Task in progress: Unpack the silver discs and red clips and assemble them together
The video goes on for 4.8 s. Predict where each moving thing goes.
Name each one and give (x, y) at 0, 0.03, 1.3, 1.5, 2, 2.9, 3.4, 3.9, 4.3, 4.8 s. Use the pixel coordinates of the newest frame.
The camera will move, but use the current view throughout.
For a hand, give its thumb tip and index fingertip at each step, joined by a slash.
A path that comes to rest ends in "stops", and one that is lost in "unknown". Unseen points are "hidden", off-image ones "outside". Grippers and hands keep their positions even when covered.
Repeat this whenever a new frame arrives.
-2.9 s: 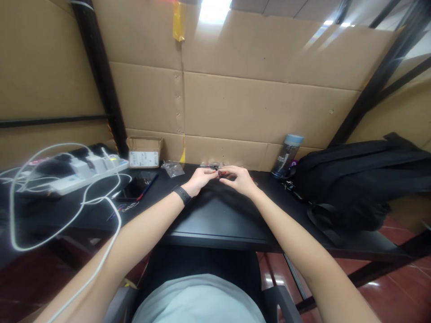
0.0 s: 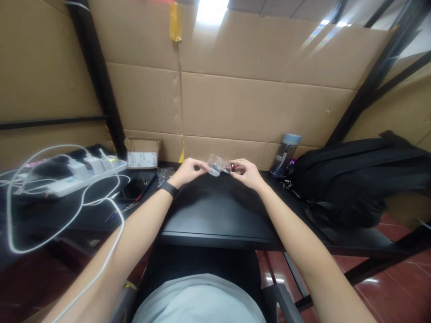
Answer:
silver disc assembly with red clips: (232, 167) (232, 167) (222, 187) (222, 190) (217, 190) (213, 190) (209, 193) (208, 193) (208, 189) (215, 188)
small clear plastic bag: (216, 166) (218, 172) (216, 192) (218, 191) (213, 192) (203, 195) (203, 195) (202, 195) (205, 189) (215, 187)
left hand: (205, 171)/(208, 170) (208, 175)/(211, 177) (220, 191)/(222, 184) (215, 198)/(221, 182) (213, 199)/(221, 181) (215, 196)/(222, 179) (210, 191)/(213, 189) (212, 189)/(212, 187) (214, 177)/(213, 177) (219, 171)/(218, 169)
right hand: (231, 174)/(228, 164) (232, 173)/(229, 163) (224, 196)/(223, 188) (226, 196)/(221, 188) (223, 194)/(218, 190) (216, 192)/(213, 191) (215, 195)/(214, 190) (212, 195)/(216, 190) (219, 180)/(217, 180) (221, 179)/(222, 170)

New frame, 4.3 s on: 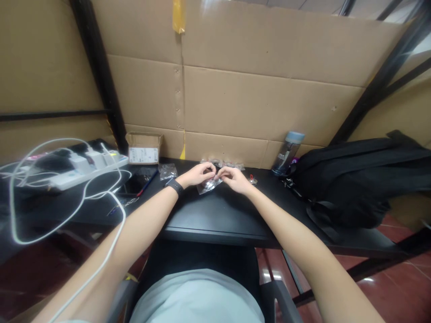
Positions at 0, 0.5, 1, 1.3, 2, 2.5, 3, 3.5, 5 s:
silver disc assembly with red clips: (209, 186) (216, 185) (220, 182) (220, 178) (220, 176) (220, 173) (223, 174) (223, 175) (208, 164)
small clear plastic bag: (207, 186) (216, 183) (221, 180) (219, 176) (221, 172) (220, 169) (223, 172) (223, 174) (208, 163)
left hand: (215, 174)/(215, 174) (220, 168)/(220, 166) (222, 176)/(221, 174) (221, 173)/(221, 169) (219, 170)/(219, 168) (218, 169)/(219, 165) (217, 170)/(222, 169) (223, 177)/(223, 171) (192, 162)/(186, 156)
right hand: (221, 177)/(219, 177) (222, 176)/(223, 167) (224, 175)/(225, 162) (224, 172)/(224, 174) (225, 170)/(224, 165) (227, 168)/(226, 163) (230, 168)/(228, 168) (227, 170)/(226, 169) (247, 164)/(245, 159)

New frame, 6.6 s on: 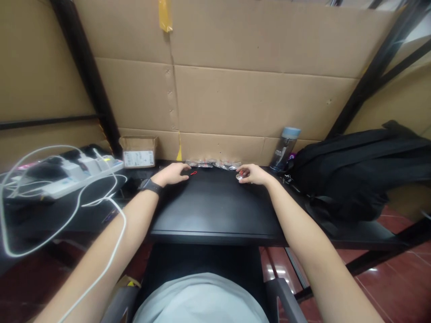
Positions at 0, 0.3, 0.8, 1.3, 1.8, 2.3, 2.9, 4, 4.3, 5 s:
silver disc with red clip: (240, 177) (226, 178) stops
silver disc: (242, 174) (230, 176) (247, 177) (247, 177) (224, 166) (220, 170) stops
small red clip: (194, 173) (196, 174) (198, 175) (202, 175) (212, 172) stops
left hand: (187, 177)/(191, 169) (194, 178)/(197, 176) (196, 177)/(200, 174) (199, 174)/(203, 175) (212, 171)/(214, 170) (217, 171)/(217, 168) (218, 172)/(219, 171) (212, 174)/(215, 174) stops
right hand: (240, 183)/(237, 173) (229, 184)/(226, 173) (248, 185)/(243, 176) (248, 184)/(243, 177) (227, 173)/(224, 164) (223, 175)/(221, 163) (222, 178)/(220, 165) (215, 179)/(217, 165) (215, 177)/(217, 166) (216, 178)/(219, 168)

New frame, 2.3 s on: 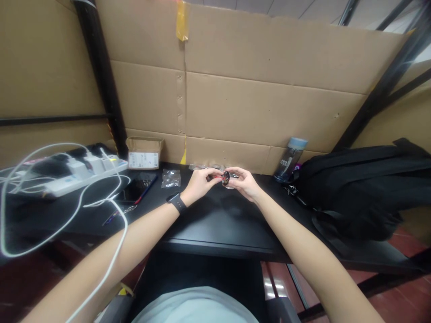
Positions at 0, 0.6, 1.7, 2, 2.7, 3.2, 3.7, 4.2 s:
right hand: (229, 183)/(227, 171) (227, 186)/(226, 173) (220, 187)/(222, 172) stops

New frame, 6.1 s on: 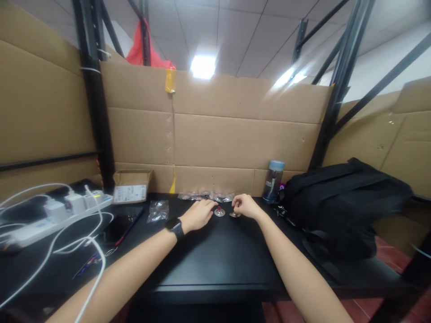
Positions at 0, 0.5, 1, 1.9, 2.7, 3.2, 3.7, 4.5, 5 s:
silver disc with red clip: (220, 212) (220, 215) (205, 215) (205, 218) (208, 216) (213, 207) (210, 205) stops
silver disc: (234, 214) (234, 213) (232, 216) (234, 215) (236, 215) (226, 206) (216, 200) (211, 204) (212, 198)
left hand: (212, 213)/(218, 205) (218, 211)/(219, 215) (206, 210)/(208, 215) (204, 215)/(206, 217) (205, 212)/(204, 216) (211, 206)/(211, 211) (211, 204)/(208, 204) (213, 204)/(211, 205) (210, 201)/(209, 203)
right hand: (237, 211)/(233, 208) (236, 210)/(232, 211) (235, 214)/(233, 212) (239, 216)/(234, 215) (238, 214)/(237, 215) (228, 205)/(228, 208) (220, 200)/(219, 201) (214, 203)/(213, 205) (216, 199)/(215, 201)

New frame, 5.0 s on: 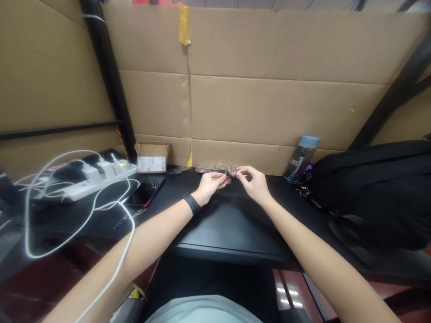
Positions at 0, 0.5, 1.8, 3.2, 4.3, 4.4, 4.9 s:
small clear plastic bag: (176, 170) (176, 170) (176, 170) (188, 169) (218, 192) stops
silver disc with red clip: (228, 178) (229, 178) (229, 182) (233, 182) (233, 184) (233, 183) (223, 188)
silver disc: (233, 173) (232, 177) (231, 181) (235, 181) (235, 183) (236, 182) (225, 187)
left hand: (231, 176)/(229, 177) (231, 177)/(230, 178) (232, 181)/(230, 182) (186, 173)/(187, 167) (211, 188)/(218, 188) (211, 189)/(222, 186) (217, 201)/(223, 187)
right hand: (237, 174)/(236, 176) (236, 176)/(234, 177) (229, 190)/(231, 177) (233, 189)/(230, 178) (234, 190)/(229, 179) (234, 190)/(230, 178) (225, 196)/(222, 183)

